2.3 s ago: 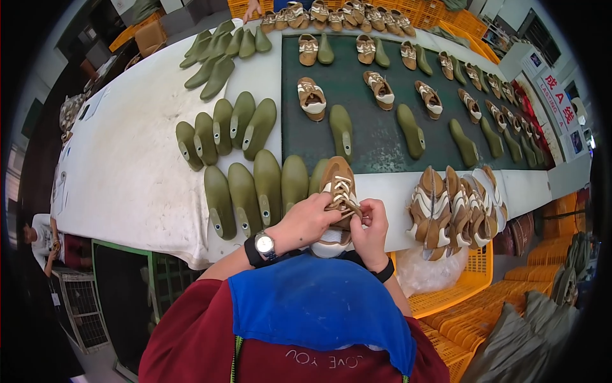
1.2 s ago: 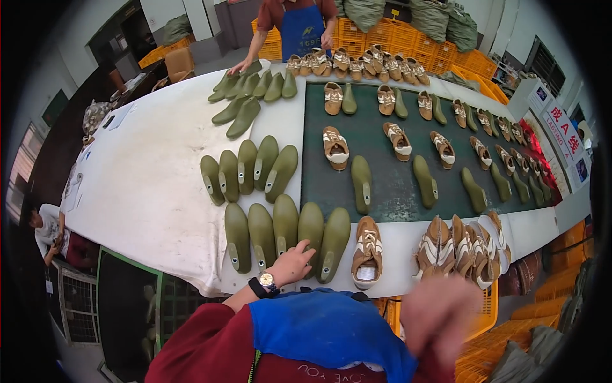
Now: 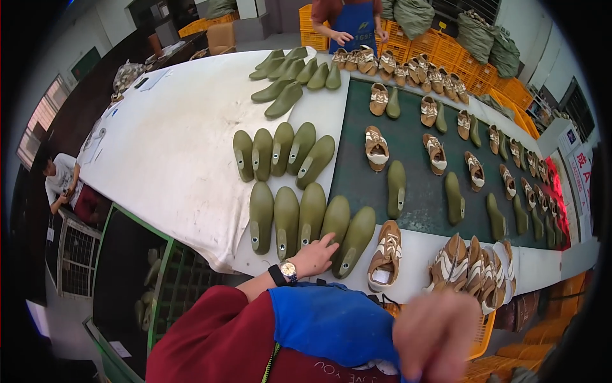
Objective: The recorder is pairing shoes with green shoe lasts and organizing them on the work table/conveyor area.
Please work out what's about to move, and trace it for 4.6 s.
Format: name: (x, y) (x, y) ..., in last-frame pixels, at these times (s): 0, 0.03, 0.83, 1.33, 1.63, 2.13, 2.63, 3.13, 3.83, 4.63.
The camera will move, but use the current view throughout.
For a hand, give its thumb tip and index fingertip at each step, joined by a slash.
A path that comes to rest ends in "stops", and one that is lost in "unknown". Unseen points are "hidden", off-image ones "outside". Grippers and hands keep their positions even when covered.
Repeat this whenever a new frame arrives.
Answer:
brown sneaker with white stripes: (458, 263) (458, 263) (455, 268) (457, 242) (404, 219) (393, 219) (390, 223) (389, 228) (376, 235) (360, 230)
left hand: (328, 264)/(337, 245) (329, 264)/(338, 245) (327, 263)/(333, 248) (343, 252)/(350, 229) (384, 234)/(383, 203) (379, 232)/(386, 197) (376, 233)/(378, 221) (375, 235)/(392, 229) (374, 252)/(377, 240) (358, 237)/(358, 230)
right hand: (441, 371)/(423, 364) (420, 352)/(403, 341) (449, 284)/(463, 276) (462, 268)/(470, 260) (366, 266)/(365, 261) (396, 248)/(407, 227) (390, 250)/(387, 237) (398, 247)/(406, 232) (385, 249)/(393, 232) (353, 274)/(362, 259)

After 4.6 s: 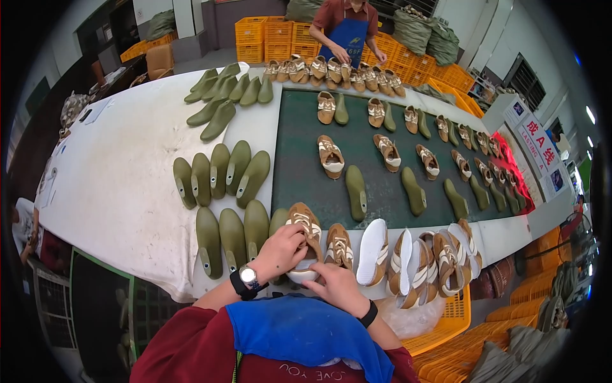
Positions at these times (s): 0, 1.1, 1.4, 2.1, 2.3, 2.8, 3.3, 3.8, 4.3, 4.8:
brown sneaker with white stripes: (304, 241) (363, 253) (363, 256) (363, 256) (363, 256) (363, 256) (363, 256) (363, 256) (363, 256) (364, 249)
green shoe last: (305, 252) (305, 252) (305, 252) (305, 252) (305, 252) (302, 248) (306, 243) (299, 184) (312, 184) (312, 184)
left hand: (302, 249)/(302, 241) (264, 264)/(262, 246) (263, 267)/(262, 250) (263, 268)/(262, 250) (263, 269)/(261, 251) (260, 267)/(259, 244) (259, 266)/(252, 240) (261, 271)/(253, 245) (256, 269)/(250, 243) (266, 255)/(267, 232)
right hand: (306, 285)/(311, 270) (356, 277)/(359, 265) (313, 296)/(310, 284) (313, 294)/(311, 283) (312, 296)/(311, 285) (297, 289)/(295, 273) (316, 248)/(314, 243) (302, 197)/(300, 193) (316, 203)/(316, 200) (352, 287)/(358, 280)

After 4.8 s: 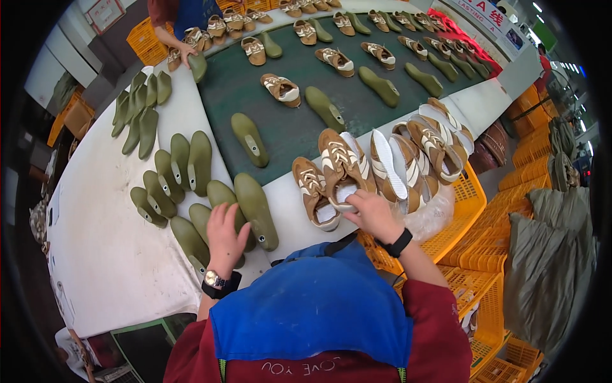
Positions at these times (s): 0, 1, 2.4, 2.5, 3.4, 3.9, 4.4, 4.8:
brown sneaker with white stripes: (315, 193) (315, 193) (315, 193) (315, 193) (323, 193) (325, 196) (325, 191) (310, 181)
brown sneaker with white stripes: (340, 170) (351, 181) (230, 115) (228, 107) (227, 109) (228, 109) (237, 98) (233, 106)
left hand: (247, 227)/(235, 204) (318, 230)/(309, 209) (237, 130)/(227, 127) (237, 122)/(227, 120) (246, 175)/(239, 157) (244, 131)/(229, 119) (262, 122)/(249, 111) (322, 195)/(291, 164)
right hand: (348, 216)/(350, 206) (355, 211)/(360, 189) (356, 198)/(352, 191) (358, 199)/(356, 192) (340, 230)/(344, 221) (341, 238)/(344, 230) (342, 229)/(345, 221) (331, 234)/(329, 223)

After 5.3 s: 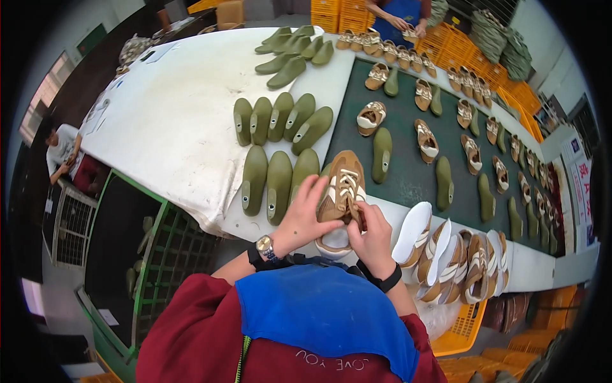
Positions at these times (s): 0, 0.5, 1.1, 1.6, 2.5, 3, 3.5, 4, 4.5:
brown sneaker with white stripes: (341, 199) (337, 186) (340, 170) (351, 175) (347, 190) (349, 183) (361, 233) (352, 220) (352, 220)
green shoe last: (305, 172) (305, 172) (305, 172) (305, 172) (305, 172) (305, 172) (305, 172) (305, 170) (334, 133)
left hand: (336, 223)/(323, 175) (323, 195)/(325, 179) (327, 195)/(334, 179) (332, 208)/(342, 196) (337, 205)/(345, 193) (327, 185)/(332, 167) (294, 208)/(298, 187) (279, 206)/(271, 182) (280, 208)/(272, 184)
right hand: (354, 221)/(357, 203) (350, 213)/(360, 194) (343, 213)/(347, 192) (345, 205)/(352, 199) (354, 208)/(366, 191) (365, 215)/(376, 200) (371, 253)/(376, 234) (305, 228)/(311, 213) (348, 162)/(349, 158)

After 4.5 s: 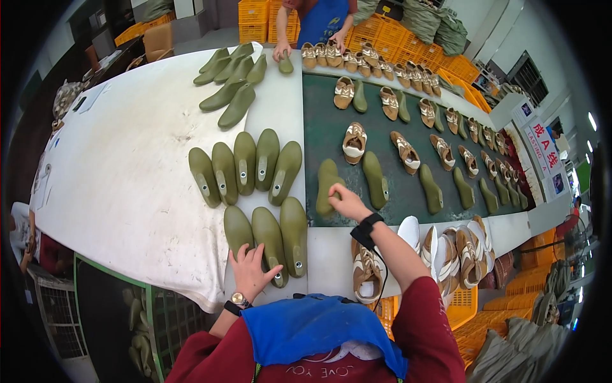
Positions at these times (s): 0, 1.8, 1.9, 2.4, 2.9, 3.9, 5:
brown sneaker with white stripes: (366, 270) (353, 234) (347, 230) (358, 243) (349, 243) (340, 245) (314, 144)
green shoe last: (328, 187) (350, 182) stops
left hand: (279, 268)/(262, 246) (347, 240)/(352, 240) (357, 237)/(358, 233) (360, 256)/(366, 231) (348, 245)/(352, 238) (342, 260)/(344, 251) (267, 268)/(251, 255)
right hand: (331, 199)/(331, 194) (349, 297)/(351, 283) (364, 285)/(370, 263) (378, 261)/(384, 247) (364, 267)/(360, 260) (344, 297)/(353, 283) (312, 173)/(312, 160)

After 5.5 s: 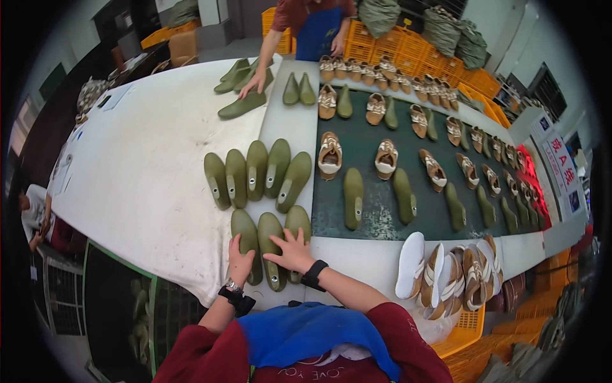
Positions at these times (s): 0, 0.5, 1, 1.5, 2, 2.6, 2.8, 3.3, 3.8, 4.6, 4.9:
brown sneaker with white stripes: (410, 265) (410, 265) (410, 265) (410, 265) (402, 259) (380, 259) (376, 261) (387, 265) (380, 271) (378, 277) (377, 278)
green shoe last: (297, 239) (332, 262) (332, 260) (358, 267) stops
green shoe last: (272, 249) (305, 266) (303, 265) (321, 263) stops
green shoe last: (245, 242) (283, 247) (283, 263) (277, 248) (276, 249) (294, 256) stops
left hand: (254, 252)/(241, 236) (296, 263)/(280, 240) (303, 235)/(293, 213) (284, 253)/(279, 243) (280, 248)/(279, 238) (369, 284)/(366, 241) (368, 280)/(365, 241) (367, 279)/(377, 257) (369, 277)/(373, 270) (362, 280)/(381, 274) (363, 284)/(374, 284)
right hand: (265, 258)/(273, 238) (302, 273)/(309, 255) (305, 273)/(312, 258) (341, 263)/(347, 249) (392, 281)/(404, 276) (347, 306)/(346, 302) (344, 310)/(342, 307) (379, 288)/(387, 277) (379, 288)/(385, 274) (378, 290)/(378, 288) (392, 283)/(405, 274)

